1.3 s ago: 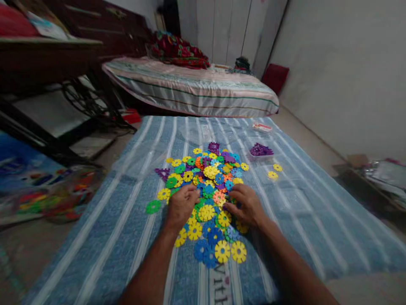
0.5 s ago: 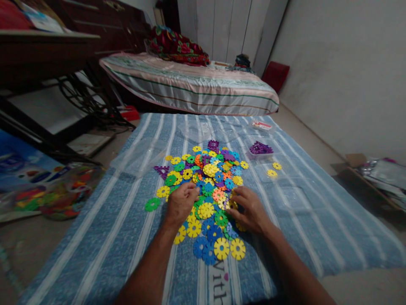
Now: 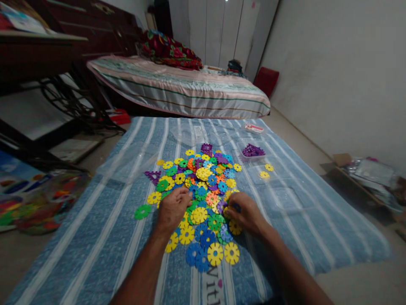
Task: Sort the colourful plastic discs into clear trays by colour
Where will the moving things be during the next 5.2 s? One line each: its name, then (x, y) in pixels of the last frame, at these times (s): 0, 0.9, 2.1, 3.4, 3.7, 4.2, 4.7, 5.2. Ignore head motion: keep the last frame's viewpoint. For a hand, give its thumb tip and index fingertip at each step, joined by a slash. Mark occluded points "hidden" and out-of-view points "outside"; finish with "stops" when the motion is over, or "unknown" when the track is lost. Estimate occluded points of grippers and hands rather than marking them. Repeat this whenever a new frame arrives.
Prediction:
right hand: (226, 211)/(229, 210) (217, 213)/(221, 204) (229, 189)/(229, 191) (231, 191)/(229, 195) stops

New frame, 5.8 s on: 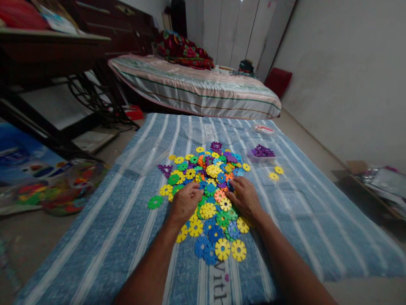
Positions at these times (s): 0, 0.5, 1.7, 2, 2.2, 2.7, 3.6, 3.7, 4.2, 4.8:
small purple plastic piece: hidden hidden hidden hidden hidden hidden (231, 186) (231, 186) (255, 154) (260, 147)
right hand: (228, 193)/(227, 184) (231, 190)/(232, 188) (233, 186)/(232, 185) (238, 185)/(233, 181) (234, 186)/(234, 187) (232, 188)/(231, 188) (236, 186)/(233, 189) (236, 186)/(233, 190) (255, 155)/(252, 160) (263, 149)/(261, 150)

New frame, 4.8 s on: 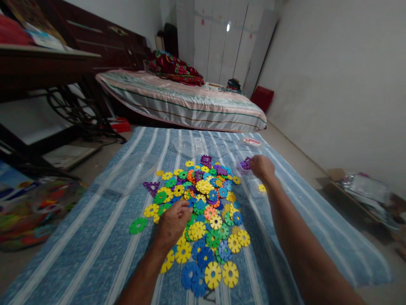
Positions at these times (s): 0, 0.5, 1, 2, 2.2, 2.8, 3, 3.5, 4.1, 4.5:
light blue plastic disc: hidden hidden hidden (226, 201) (235, 201) (277, 209) stops
right hand: (252, 163)/(251, 164) (224, 182)/(224, 183) (213, 202)/(216, 201) (230, 202)/(227, 207) (239, 204)/(236, 208) (285, 211)/(281, 212) (264, 222)/(258, 223) (245, 225)/(240, 227) (232, 213)/(232, 215) (226, 198)/(223, 197)

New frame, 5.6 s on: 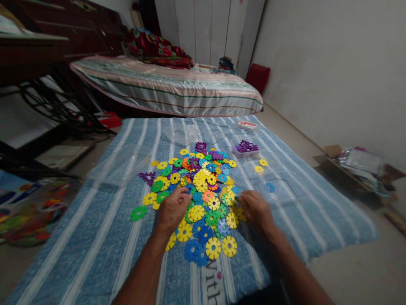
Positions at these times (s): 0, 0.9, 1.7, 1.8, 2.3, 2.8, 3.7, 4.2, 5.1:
blue plastic disc: (237, 200) (286, 188) stops
dark blue plastic disc: hidden (223, 228) (220, 225) (219, 227) (219, 225) (220, 228) (221, 230) (221, 223) (217, 215)
green plastic disc: hidden hidden hidden hidden hidden hidden hidden (219, 223) (214, 215)
left hand: (191, 196)/(189, 192) (192, 196)/(189, 193) (190, 196)/(188, 192) (191, 196)/(188, 191) (191, 196)/(189, 192) (191, 196)/(189, 193) (192, 197)/(190, 193) (194, 197)/(192, 194) (213, 221)/(213, 223)
right hand: (241, 199)/(236, 201) (224, 238)/(223, 224) (221, 233)/(222, 235) (220, 236)/(223, 239) (223, 230)/(222, 238) (220, 236)/(220, 236) (223, 242)/(221, 238) (225, 225)/(222, 228) (219, 216)/(218, 218)

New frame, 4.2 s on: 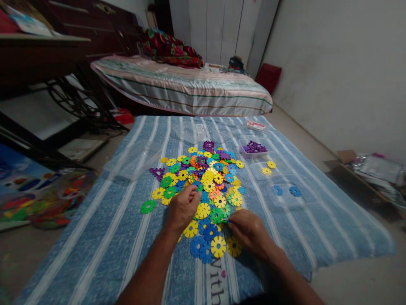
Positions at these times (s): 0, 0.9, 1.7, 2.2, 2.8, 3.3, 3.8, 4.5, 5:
dark blue plastic disc: (226, 221) (223, 213) (293, 189) stops
green plastic disc: (225, 221) (220, 213) (217, 207) (217, 204) (214, 157) (232, 135) stops
left hand: (201, 194)/(199, 191) (219, 219)/(219, 220) (215, 206)/(213, 205) (211, 204)/(212, 203) (200, 194)/(199, 193) (201, 195)/(201, 196) stops
right hand: (231, 223)/(227, 227) (226, 214)/(224, 217) (272, 192)/(269, 191) (226, 209)/(223, 205) (220, 158)/(222, 159) (218, 160)/(217, 164) (229, 184)/(227, 186) (236, 203)/(233, 199) (235, 203)/(236, 200)

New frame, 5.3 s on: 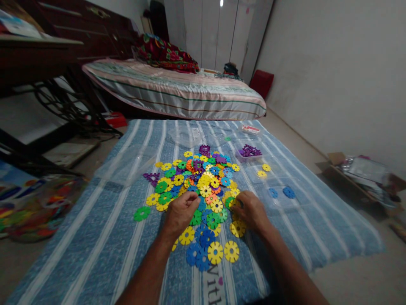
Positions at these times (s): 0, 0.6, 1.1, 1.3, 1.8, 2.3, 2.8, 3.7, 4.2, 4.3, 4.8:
yellow plastic disc: (233, 202) (247, 185) (265, 171) stops
yellow plastic disc: hidden (238, 230) (238, 230) (238, 230) (238, 228) (243, 209) (270, 173) stops
yellow plastic disc: (244, 222) (244, 222) (244, 222) (244, 222) (244, 222) (244, 222) (244, 222) (245, 223) (262, 173) stops
right hand: (234, 207)/(236, 207) (251, 183)/(251, 186) (241, 213)/(238, 212) (238, 238)/(236, 226) (240, 236)/(237, 227) (246, 208)/(248, 213) (250, 202)/(249, 200) (247, 226)/(250, 232) (262, 180)/(261, 180) (246, 193)/(242, 193) (215, 214)/(219, 212)

